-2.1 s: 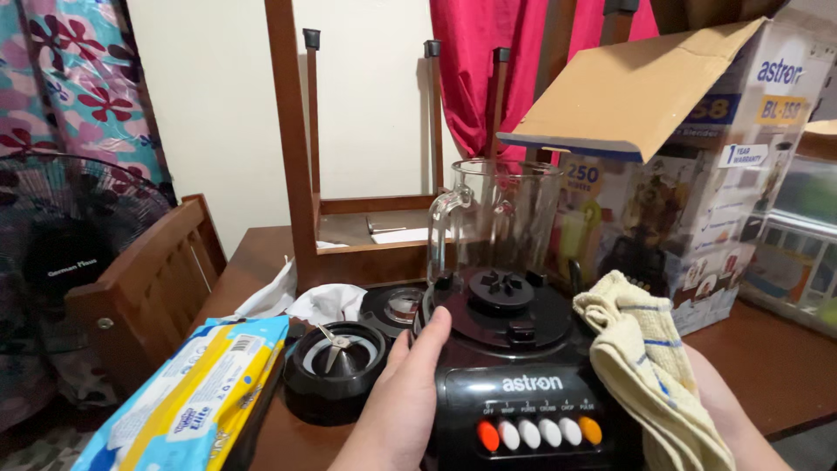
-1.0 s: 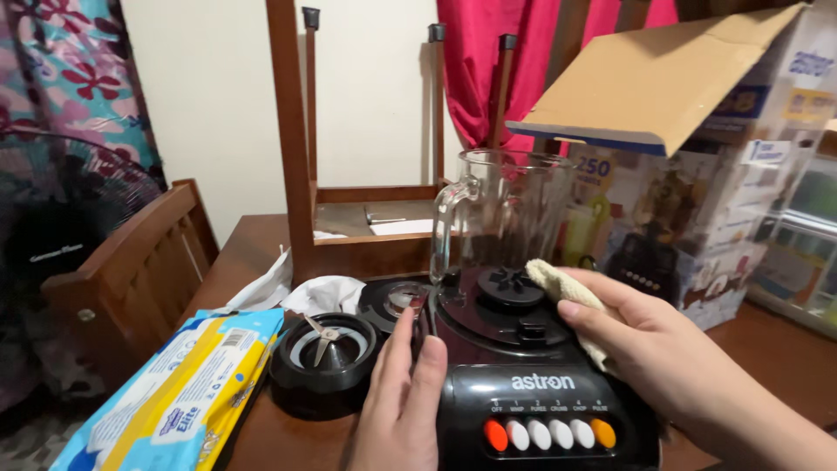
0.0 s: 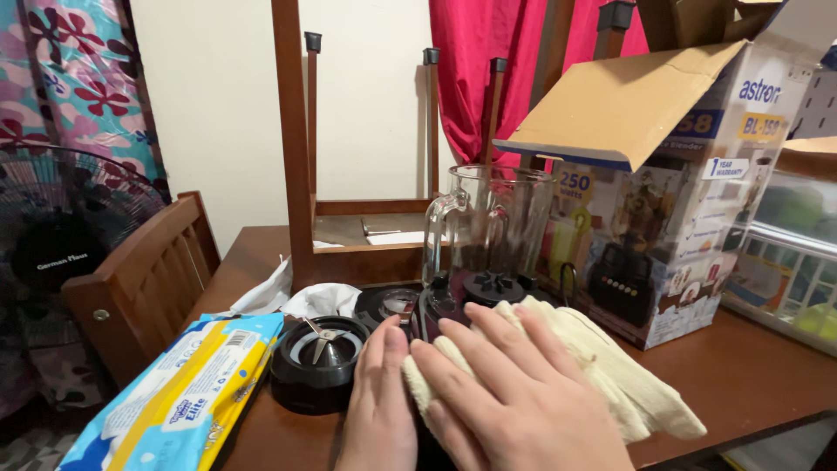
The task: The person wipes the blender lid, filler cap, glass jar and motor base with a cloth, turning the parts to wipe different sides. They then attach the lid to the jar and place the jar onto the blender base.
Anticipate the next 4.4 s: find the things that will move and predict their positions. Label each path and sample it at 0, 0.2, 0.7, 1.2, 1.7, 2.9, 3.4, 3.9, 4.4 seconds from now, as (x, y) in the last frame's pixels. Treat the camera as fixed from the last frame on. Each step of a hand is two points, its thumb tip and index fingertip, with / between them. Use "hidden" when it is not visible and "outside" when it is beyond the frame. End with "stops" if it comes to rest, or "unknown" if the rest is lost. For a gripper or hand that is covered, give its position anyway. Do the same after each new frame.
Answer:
pale yellow cloth: (575, 360) (568, 359) (560, 364) (572, 382) (606, 351) (568, 353) (601, 394) (601, 332) (563, 374)
left hand: (383, 337)/(393, 318) (361, 335)/(388, 323) (431, 377)/(427, 345) (499, 279)/(467, 251) (529, 263)/(478, 248) (510, 263)/(473, 259) (447, 287)/(430, 276) (437, 289)/(425, 279) (430, 289)/(425, 287)
right hand: (433, 405)/(427, 347) (419, 408)/(402, 357) (485, 413)/(439, 351) (577, 357)/(574, 331) (567, 288)/(570, 304) (564, 315)/(551, 301) (604, 358)/(591, 334) (575, 308)/(551, 301) (576, 392)/(566, 348)

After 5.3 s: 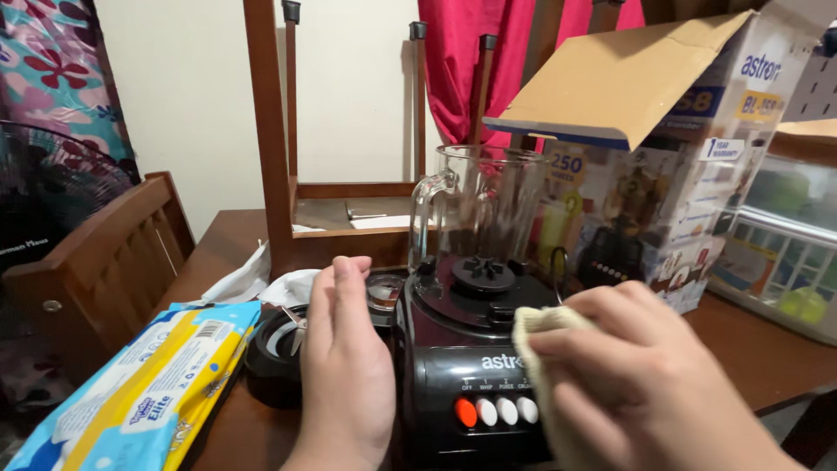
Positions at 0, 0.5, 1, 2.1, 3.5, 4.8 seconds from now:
pale yellow cloth: (547, 360) (543, 392) (567, 371) (411, 352) (407, 345) (576, 373)
left hand: (339, 264)/(372, 264) (326, 271)/(358, 276) (353, 274)/(371, 279) (410, 284)/(409, 270) (516, 406)/(504, 358) (473, 219)/(460, 215)
right hand: (562, 387)/(543, 348) (489, 457)/(467, 419) (576, 415)/(569, 373) (570, 287)/(554, 276) (618, 275)/(592, 271) (536, 295)/(546, 262)

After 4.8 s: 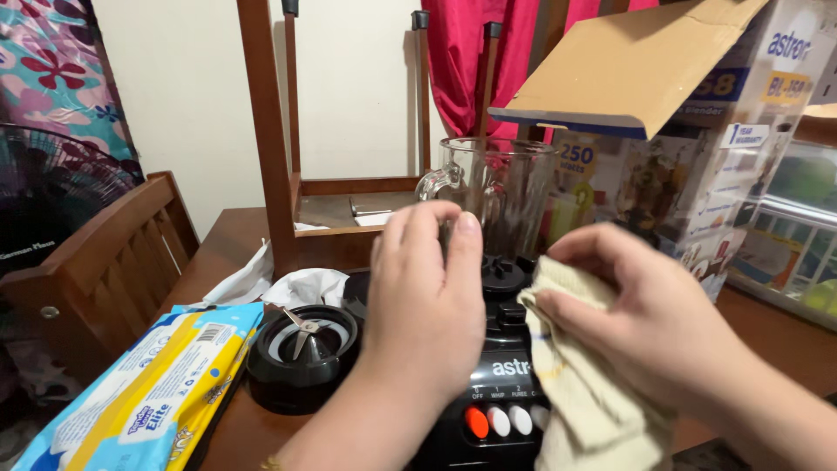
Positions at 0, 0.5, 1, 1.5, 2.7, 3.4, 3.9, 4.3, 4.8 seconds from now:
pale yellow cloth: (586, 379) (591, 379) (612, 377) (629, 356) (530, 362) (525, 332) (545, 368) (613, 358) (639, 369)
left hand: (468, 220)/(456, 215) (463, 222)/(461, 229) (469, 227)/(466, 233) (466, 228)/(464, 237) (419, 214)/(446, 230) (315, 225)/(362, 239) (439, 251)/(430, 240) (432, 270)/(420, 251) (429, 296)/(383, 312)
right hand: (541, 297)/(552, 261) (557, 331)/(544, 291) (568, 299)/(533, 274) (574, 270)/(554, 271) (548, 391)/(531, 347) (391, 373)/(397, 352) (573, 388)/(553, 346) (588, 295)/(570, 281) (580, 269)/(554, 281)

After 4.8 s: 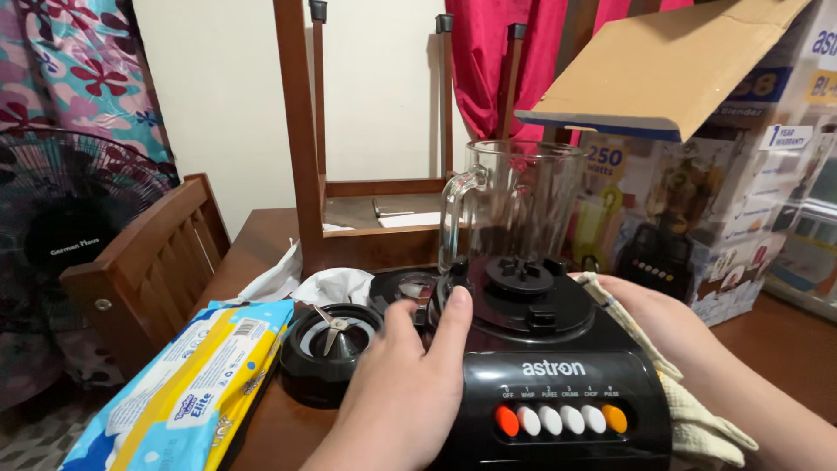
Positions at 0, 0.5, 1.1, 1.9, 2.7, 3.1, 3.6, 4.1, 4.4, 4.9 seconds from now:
black blender motor base: (543, 357) (550, 350) (538, 355) (545, 353) (549, 355) (542, 358) (510, 368) (369, 356) (279, 372) (67, 415)
pale yellow cloth: (664, 379) (661, 389) (621, 321) (631, 319) (633, 328) (629, 327) (635, 324) (599, 257) (546, 245) (530, 260)
left hand: (455, 299)/(407, 314) (457, 282)/(449, 337) (444, 301)/(434, 350) (451, 297)/(454, 362) (462, 311)/(438, 360) (459, 311)/(447, 358) (473, 313)/(394, 310) (324, 248)/(330, 273) (281, 278)/(252, 318) (232, 257)/(274, 283)
right hand: (604, 277)/(577, 288) (619, 299)/(591, 307) (586, 277)/(557, 283) (617, 291)/(586, 298) (626, 314)/(594, 313) (630, 317)/(603, 315) (615, 298)/(576, 298) (598, 233)/(558, 222) (536, 230)/(504, 228) (493, 198)/(448, 216)

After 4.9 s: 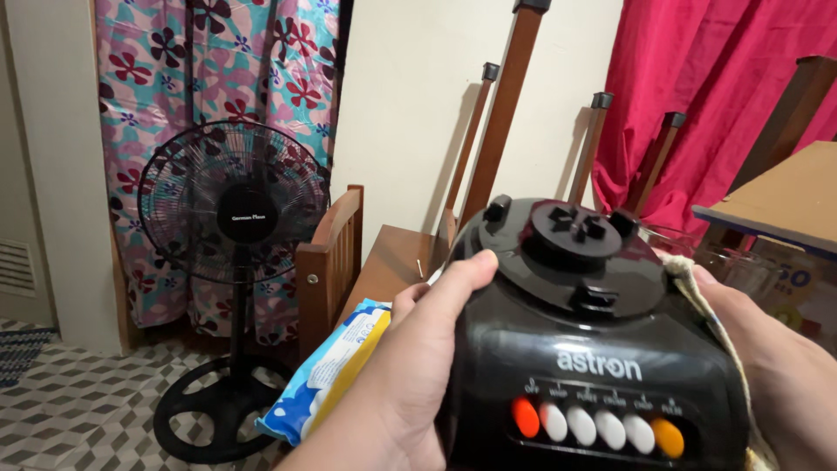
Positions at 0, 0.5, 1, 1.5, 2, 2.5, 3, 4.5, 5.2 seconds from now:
black blender motor base: (588, 340) (652, 310) (759, 334) (754, 336) (752, 414) (754, 426) (760, 419) (748, 420) (756, 422)
pale yellow cloth: (717, 334) (820, 340) outside outside outside outside outside (807, 318) outside
left hand: (482, 263)/(471, 290) (536, 236)/(601, 279) (627, 237)/(686, 295) (641, 249)/(712, 295) (738, 409)/(615, 295) outside/(638, 314) outside/(652, 318) outside/(661, 338) outside/(666, 322)
right hand: (692, 269)/(627, 272) outside (681, 433)/(659, 353) outside outside/(809, 405) outside/(798, 385) outside (664, 374)/(668, 363) (768, 288)/(746, 279)

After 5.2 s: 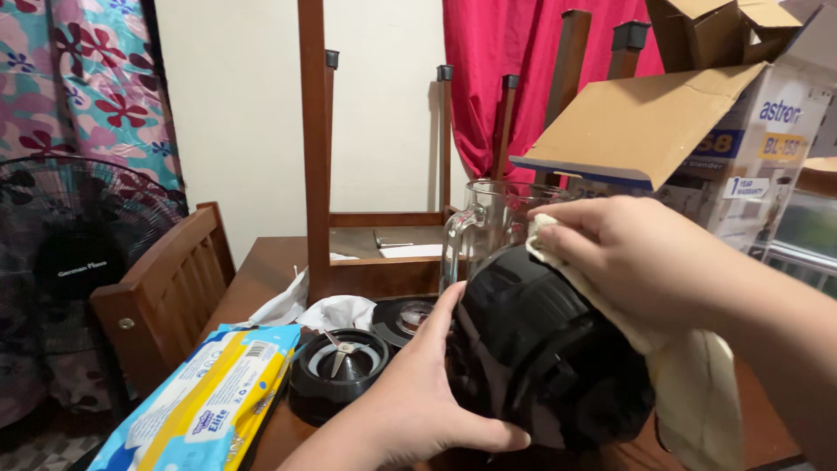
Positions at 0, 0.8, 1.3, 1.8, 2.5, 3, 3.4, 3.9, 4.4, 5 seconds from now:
black blender motor base: (549, 356) (538, 350) (544, 345) (539, 345) (540, 348) (540, 356) (562, 376) (562, 392) (555, 385) (546, 385)
pale yellow cloth: (660, 353) (634, 367) (649, 365) (559, 315) (646, 362) (686, 360) (685, 383) (694, 444) (696, 450) (667, 343)
left hand: (523, 436)/(483, 283) (518, 427)/(479, 285) (514, 430)/(475, 285) (513, 427)/(476, 286) (510, 418)/(462, 289) (519, 409)/(453, 301) (520, 382)/(517, 364) (489, 343)/(508, 375) (479, 334)/(495, 384) (465, 332)/(468, 383)
right hand: (544, 233)/(538, 227) (564, 237)/(563, 231) (629, 281)/(609, 257) (522, 354)/(521, 312) (634, 296)/(627, 256) (696, 286)/(683, 273) (654, 321)/(638, 317) (626, 372)/(604, 372) (618, 355)/(620, 350) (700, 276)/(666, 272)

